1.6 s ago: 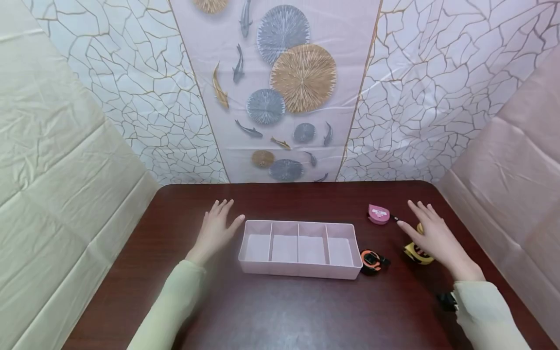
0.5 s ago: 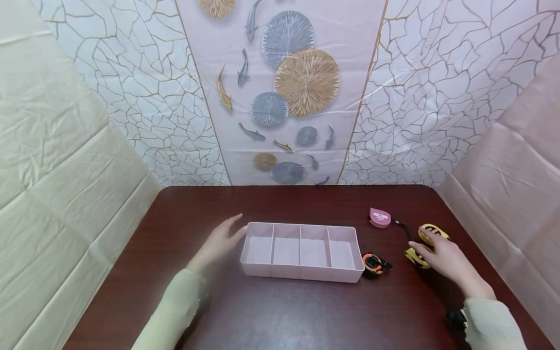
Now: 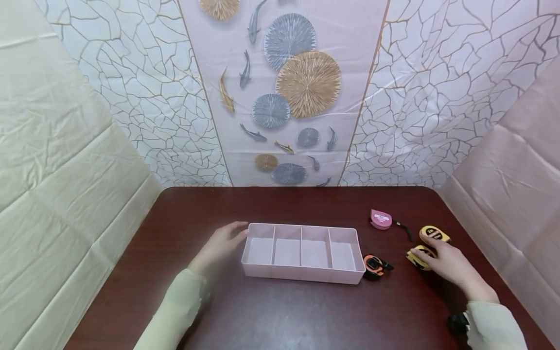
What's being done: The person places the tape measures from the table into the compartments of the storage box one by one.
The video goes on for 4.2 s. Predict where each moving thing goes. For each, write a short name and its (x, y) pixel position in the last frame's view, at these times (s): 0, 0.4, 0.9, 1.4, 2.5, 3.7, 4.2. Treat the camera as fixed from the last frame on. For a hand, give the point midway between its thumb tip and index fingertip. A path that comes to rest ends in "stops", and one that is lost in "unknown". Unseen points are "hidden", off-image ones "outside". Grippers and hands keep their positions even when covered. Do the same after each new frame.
yellow tape measure: (421, 258) (421, 257) (422, 256) (421, 255) (419, 254) (422, 244) (426, 233)
right hand: (419, 242) (420, 245) (420, 251) (418, 251) (417, 250) (420, 240) (424, 229)

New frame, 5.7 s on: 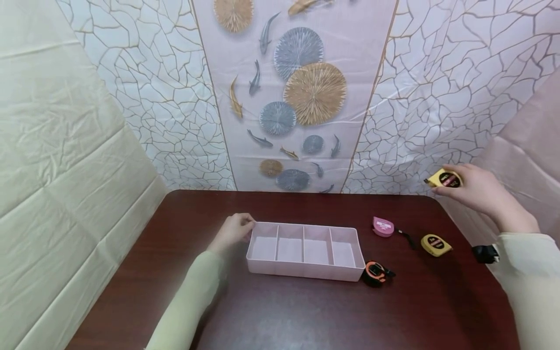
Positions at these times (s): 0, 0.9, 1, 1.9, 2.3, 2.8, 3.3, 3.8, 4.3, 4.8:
yellow tape measure: (445, 180) (414, 168) (409, 166) (359, 149) (333, 148) (317, 143) (299, 148) (283, 156) (272, 167) (264, 182)
right hand: (441, 177) (408, 167) (403, 165) (355, 150) (331, 148) (314, 144) (297, 150) (280, 156) (271, 168) (263, 183)

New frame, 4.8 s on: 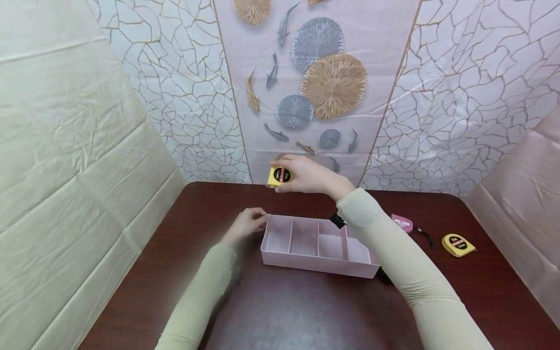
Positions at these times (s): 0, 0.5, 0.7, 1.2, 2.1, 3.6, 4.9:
yellow tape measure: (280, 176) (275, 193) (275, 199) (277, 208) (278, 222) (278, 229) (279, 238)
right hand: (279, 177) (274, 194) (275, 198) (278, 208) (279, 222) (279, 230) (275, 229)

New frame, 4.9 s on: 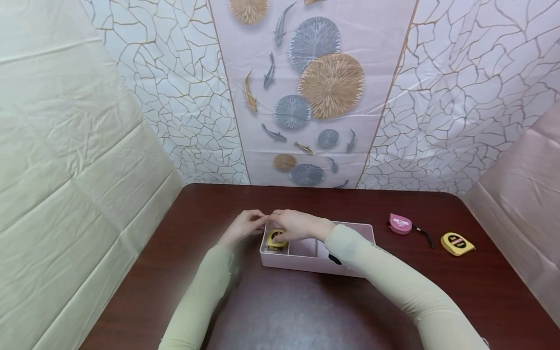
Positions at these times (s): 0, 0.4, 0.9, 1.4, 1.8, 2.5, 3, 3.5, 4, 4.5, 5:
right hand: (274, 230) (273, 230) (273, 220) (271, 205) (273, 197) (290, 184) (305, 176) (323, 170) (339, 166) (349, 164) (357, 164)

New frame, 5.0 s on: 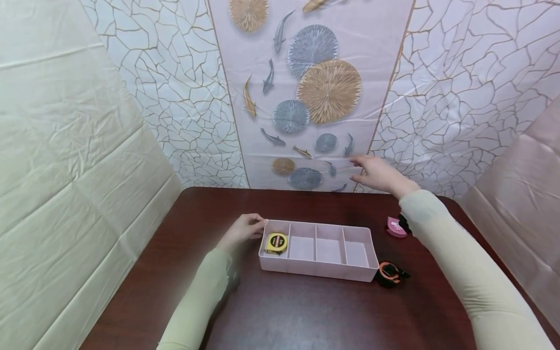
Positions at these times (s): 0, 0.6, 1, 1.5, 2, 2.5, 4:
right hand: (355, 167) (366, 174) (372, 178) (374, 182) (381, 190) (389, 197) (391, 217)

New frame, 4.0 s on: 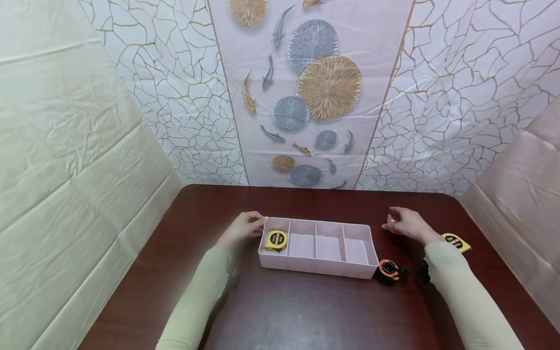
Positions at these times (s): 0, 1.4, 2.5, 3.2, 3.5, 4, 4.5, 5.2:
pink tape measure: (393, 222) (395, 223) (396, 225) (396, 225) (396, 225) (401, 222) (406, 213) (415, 202)
right hand: (391, 214) (397, 223) (398, 225) (398, 225) (398, 225) (402, 221) (407, 212) (416, 201)

